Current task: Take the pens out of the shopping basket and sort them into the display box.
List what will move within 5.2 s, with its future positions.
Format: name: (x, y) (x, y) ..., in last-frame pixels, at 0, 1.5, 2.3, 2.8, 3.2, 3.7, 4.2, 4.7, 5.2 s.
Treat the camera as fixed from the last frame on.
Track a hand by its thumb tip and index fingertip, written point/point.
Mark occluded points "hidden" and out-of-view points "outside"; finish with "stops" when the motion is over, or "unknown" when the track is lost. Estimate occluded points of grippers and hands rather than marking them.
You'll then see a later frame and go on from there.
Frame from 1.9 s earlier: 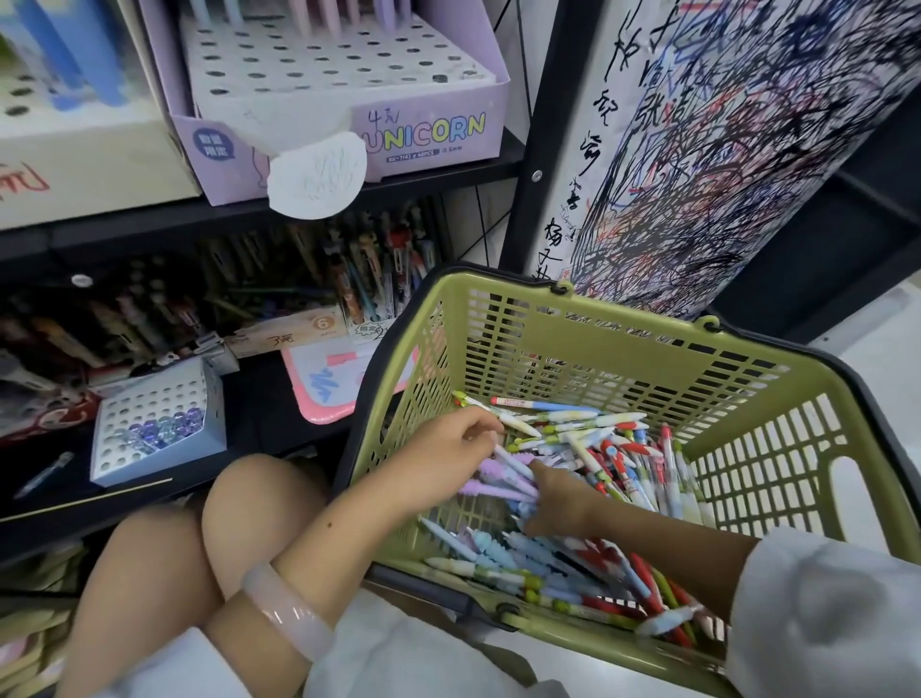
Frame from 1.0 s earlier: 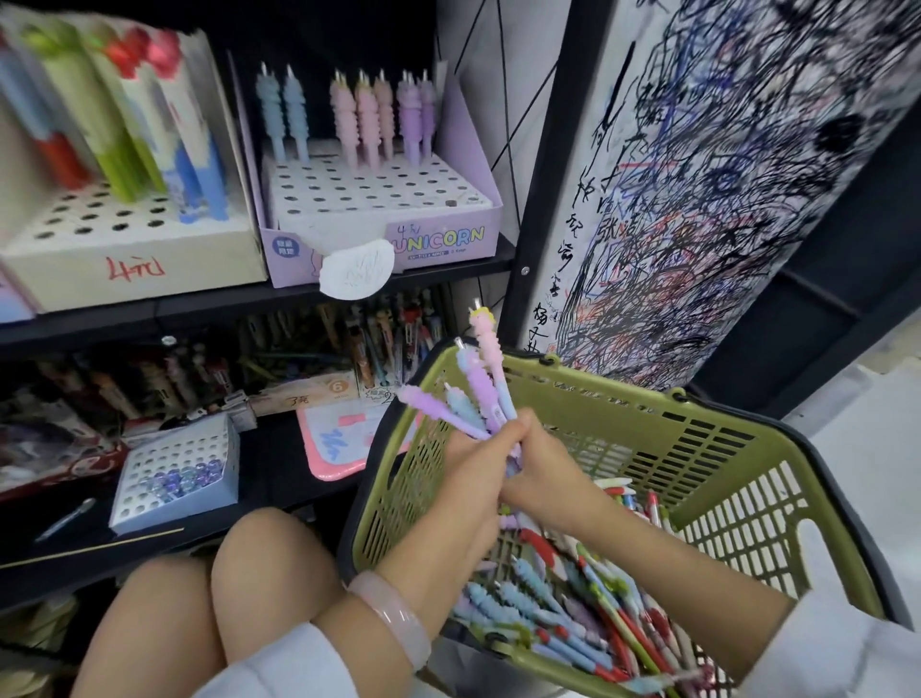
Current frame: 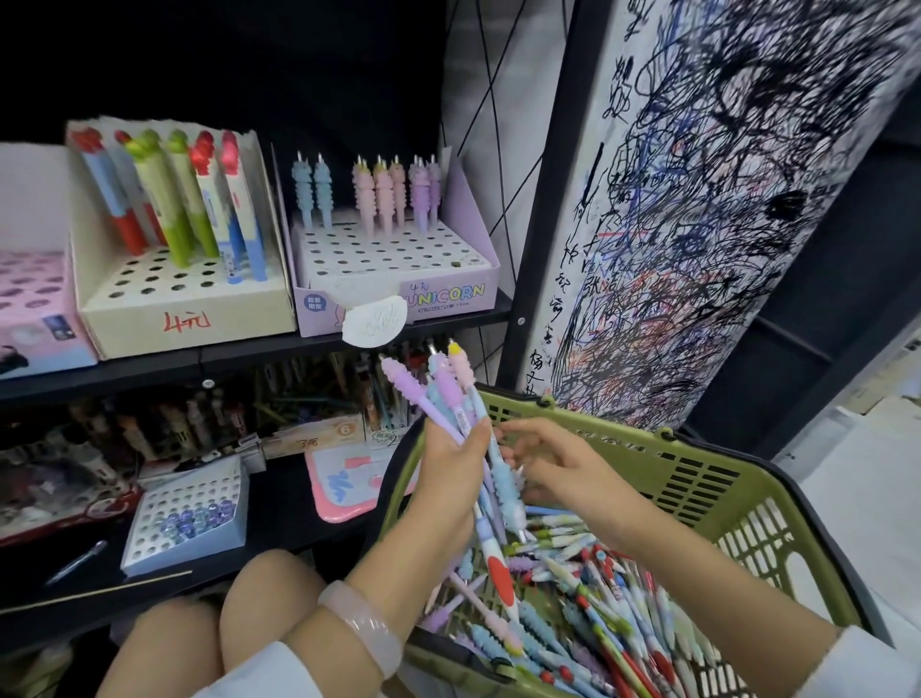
purple unicorn pen: hidden (442, 164) (445, 177) (436, 184) (429, 171) stops
pink unicorn pen: (466, 386) (312, 143) (330, 147) (330, 151) (332, 158) (408, 171) (402, 186) (383, 155) (383, 155)
blue unicorn pen: (502, 482) (309, 242) (323, 231) (326, 234) (330, 237) (326, 245) (328, 243) (345, 237) (370, 114)
purple unicorn pen: (458, 410) (302, 201) (317, 201) (320, 206) (320, 206) (315, 212) (316, 213) (325, 215) (312, 211)
purple unicorn pen: (424, 403) (256, 183) (277, 187) (279, 194) (279, 195) (278, 203) (277, 204) (287, 206) (275, 195)
blue unicorn pen: (446, 414) (288, 219) (304, 214) (307, 217) (308, 220) (303, 223) (302, 225) (312, 226) (298, 223)
blue and red eraser pen: (494, 554) (308, 353) (317, 344) (323, 351) (326, 353) (324, 358) (327, 359) (355, 361) (307, 362)
left hand: (483, 417)/(468, 391) (328, 208)/(326, 184) (344, 223)/(345, 204) (347, 224)/(350, 206) (348, 223)/(349, 202) (344, 230)/(343, 213) (344, 228)/(343, 209) (355, 222)/(352, 210) (337, 234)/(334, 212)
right hand: (523, 460)/(492, 427) (444, 104)/(455, 109) (444, 123)/(458, 127) (438, 173)/(439, 159) (340, 165)/(337, 173) (413, 161)/(421, 161) (412, 176)/(416, 176) (385, 294)/(352, 275) (390, 138)/(397, 121)

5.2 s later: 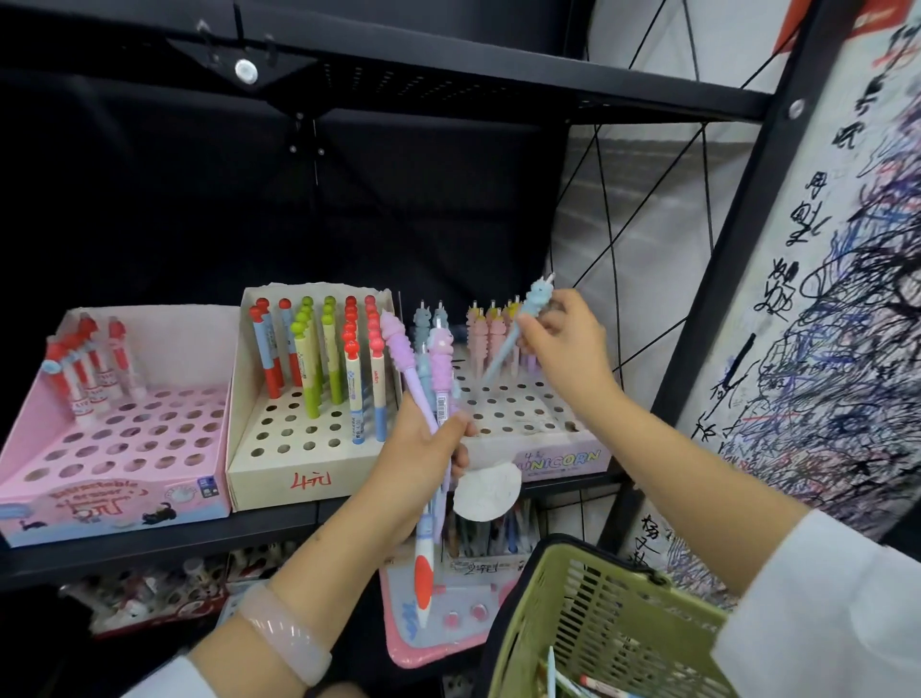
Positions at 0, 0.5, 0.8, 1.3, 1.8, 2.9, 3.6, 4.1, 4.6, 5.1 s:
blue unicorn pen: (520, 327) (465, 313) (460, 313) (457, 332) stops
purple unicorn pen: (442, 389) (427, 385) (426, 385) (438, 392) (448, 392) (539, 348) stops
purple unicorn pen: hidden hidden hidden hidden (448, 484) (457, 462) (496, 378) (565, 332) (560, 346) hidden
purple unicorn pen: (410, 373) (393, 365) (393, 365) (402, 374) (417, 374) (414, 372) (413, 375) (414, 375) (421, 379) (471, 324)
blue unicorn pen: (427, 400) hidden hidden hidden hidden (440, 413) (445, 424) (446, 425) (446, 433) (444, 446)
blue and red eraser pen: (424, 554) (388, 549) (386, 550) (406, 557) (428, 560) (438, 558) (441, 557) (430, 565) (421, 572) (424, 573)
left hand: (462, 410)/(464, 392) (444, 412)/(437, 393) (442, 413)/(438, 394) (453, 420)/(450, 383) (472, 408)/(472, 378) (465, 397)/(471, 394) (461, 394)/(466, 389) (459, 400)/(466, 409) (465, 411)/(457, 431) (468, 413)/(463, 430)
right hand: (518, 311)/(529, 301) (463, 300)/(479, 301) (454, 309)/(468, 267) (472, 328)/(460, 287) (451, 371)/(444, 372) (542, 342)/(548, 345) (517, 317)/(504, 329) (562, 290)/(578, 287) (562, 330)/(570, 316) (481, 283)/(470, 302)

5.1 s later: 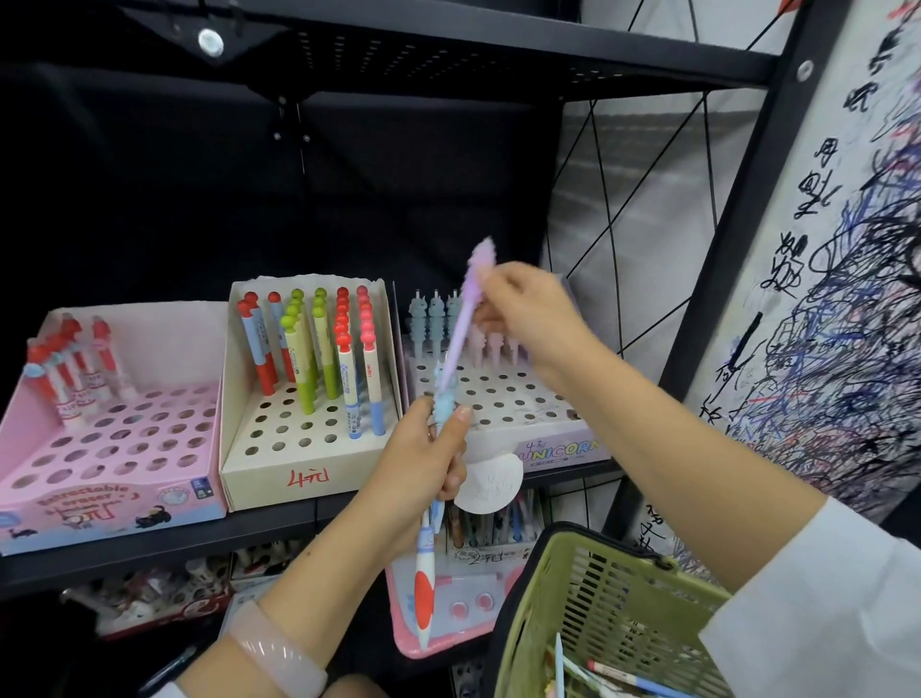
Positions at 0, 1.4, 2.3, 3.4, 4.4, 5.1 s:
purple unicorn pen: (466, 311) (551, 347) stops
blue unicorn pen: (442, 439) (424, 429) (431, 324) (418, 335) stops
blue and red eraser pen: (426, 568) (423, 566) (334, 514) (282, 509) (149, 363) (155, 307)
left hand: (466, 404)/(462, 422) (444, 401)/(450, 407) (331, 391)/(344, 385) (222, 355)/(244, 326) (85, 447)/(85, 437) (14, 464)/(32, 421)
right hand: (476, 269)/(465, 289) (412, 368)/(421, 388) (426, 297)/(443, 300) (237, 440)/(233, 440) (161, 291)/(158, 292) (150, 259)/(168, 260)

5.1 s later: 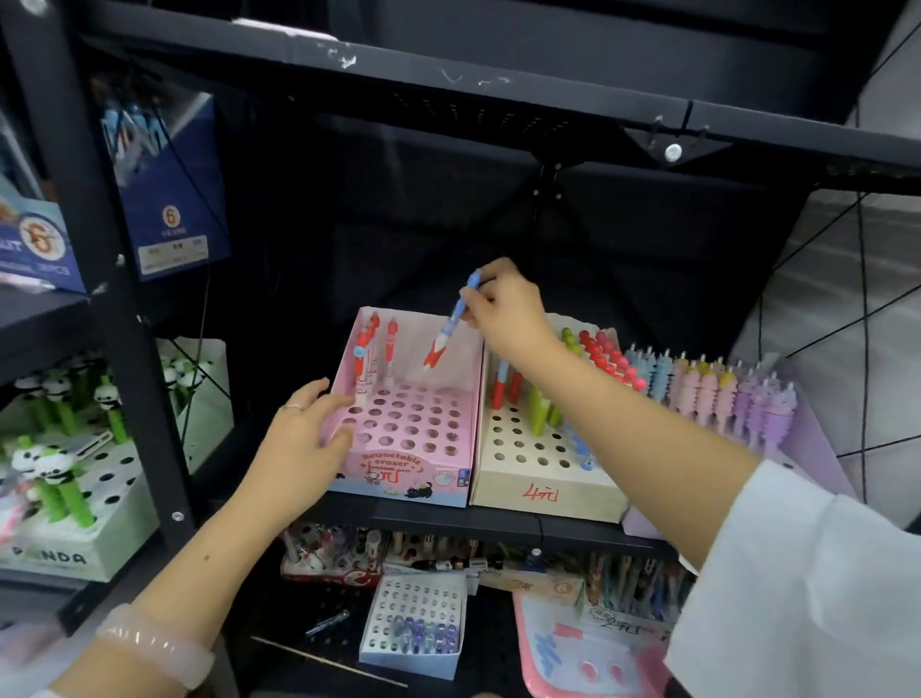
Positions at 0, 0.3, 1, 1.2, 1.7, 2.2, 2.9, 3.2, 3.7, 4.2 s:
blue and red eraser pen: (452, 321) (415, 350) (422, 333) (409, 352) stops
left hand: (345, 421)/(354, 391) (337, 442)/(342, 408) (342, 444)/(337, 409) (343, 447)/(337, 410) (439, 444)/(448, 403) outside outside outside outside outside
right hand: (464, 284)/(469, 286) (422, 322)/(429, 318) (425, 295)/(430, 288) (413, 326)/(413, 315) (456, 376)/(441, 367) outside outside outside outside outside

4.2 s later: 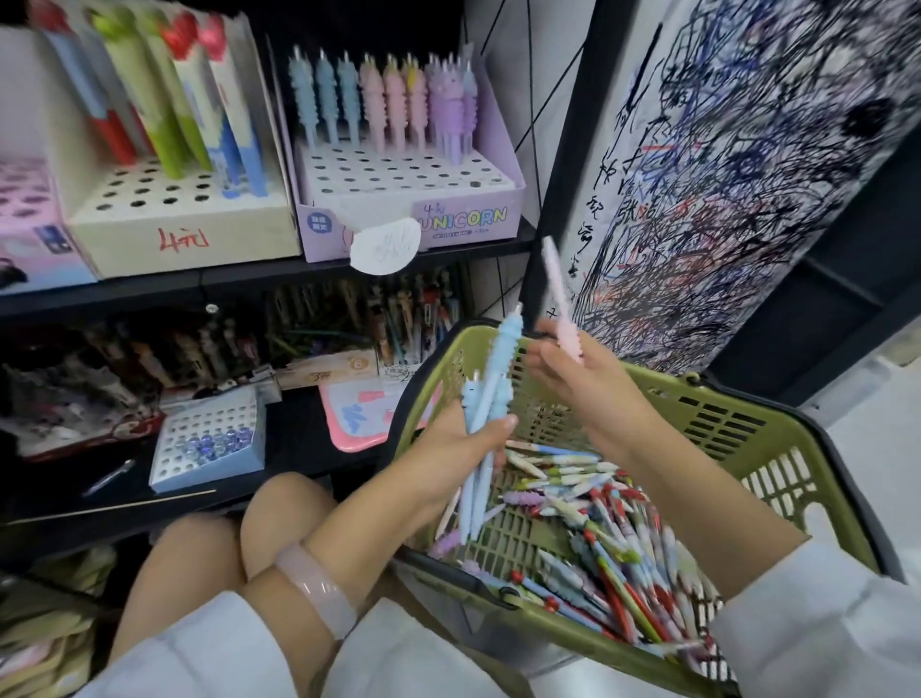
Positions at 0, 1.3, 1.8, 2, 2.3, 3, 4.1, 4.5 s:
pink unicorn pen: (561, 302) (407, 62) (382, 85) (375, 107) hidden hidden hidden hidden
blue unicorn pen: (495, 371) (286, 138) (279, 140) (282, 143) (283, 146) (282, 115) (341, 74) (343, 90)
blue unicorn pen: (491, 446) (291, 248) (281, 238) (281, 238) (284, 230) (278, 205) (270, 208) (269, 203)
blue unicorn pen: hidden (282, 251) (272, 230) (275, 231) (274, 228) (274, 202) (259, 207) (258, 207)
blue unicorn pen: (469, 458) (274, 260) (262, 248) (264, 250) (264, 246) (262, 220) (244, 229) (247, 230)
left hand: (515, 415)/(513, 409) (317, 188)/(310, 193) (303, 188)/(298, 194) (306, 193)/(299, 198) (307, 189)/(302, 189) (306, 160)/(299, 151) (295, 180)/(285, 178) (293, 192)/(288, 160)
right hand: (537, 345)/(529, 324) (427, 27)/(429, 41) (388, 55)/(394, 72) (377, 106)/(392, 123) (286, 20)/(282, 57) (274, 50)/(275, 53) (334, 6)/(351, 6) (332, 42)/(353, 40)

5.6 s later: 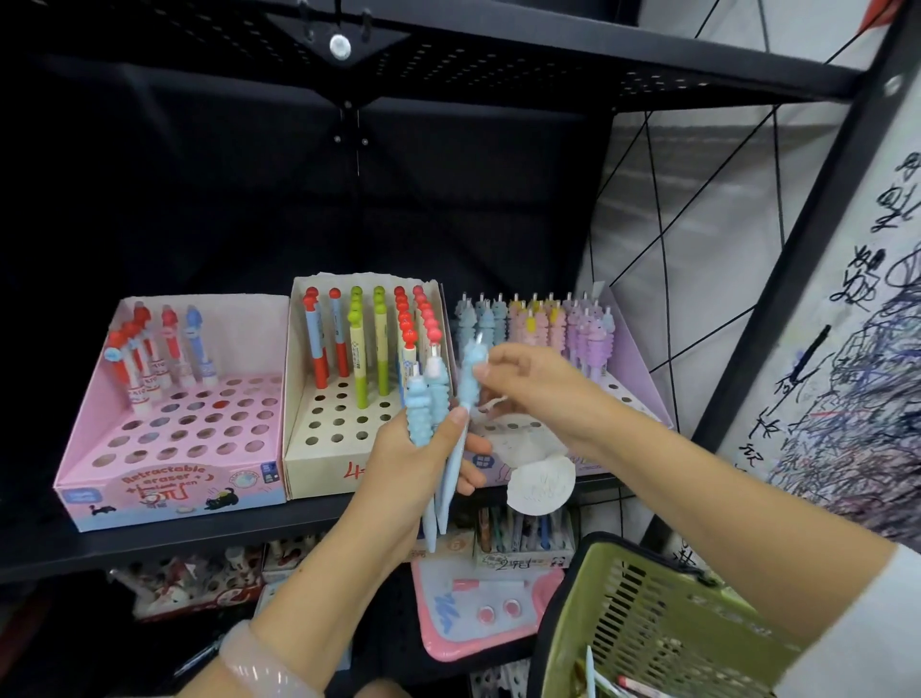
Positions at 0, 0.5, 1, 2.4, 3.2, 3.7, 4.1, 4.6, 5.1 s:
blue unicorn pen: (462, 425) (514, 315) (511, 322) hidden hidden hidden hidden hidden hidden
blue unicorn pen: (437, 439) (419, 459) (412, 463) (494, 330) (480, 335) (476, 338) (474, 341) stops
blue unicorn pen: (423, 458) (397, 472) (387, 468) (394, 472) (390, 447) (393, 440) (458, 418) (503, 323) (491, 345)
left hand: (462, 406)/(476, 416) (440, 422)/(446, 430) (427, 429)/(427, 425) (407, 432)/(416, 431) (395, 431)/(399, 423) (399, 423)/(397, 415) (455, 409)/(452, 394) (386, 417)/(389, 373) (405, 435)/(408, 381)
right hand: (468, 367)/(466, 377) (520, 285)/(532, 278) (513, 299)/(528, 291) (504, 290)/(509, 284) (477, 313)/(485, 301) (462, 331)/(453, 325) (466, 361)/(455, 362) (501, 292)/(513, 285) (493, 352)/(495, 348)

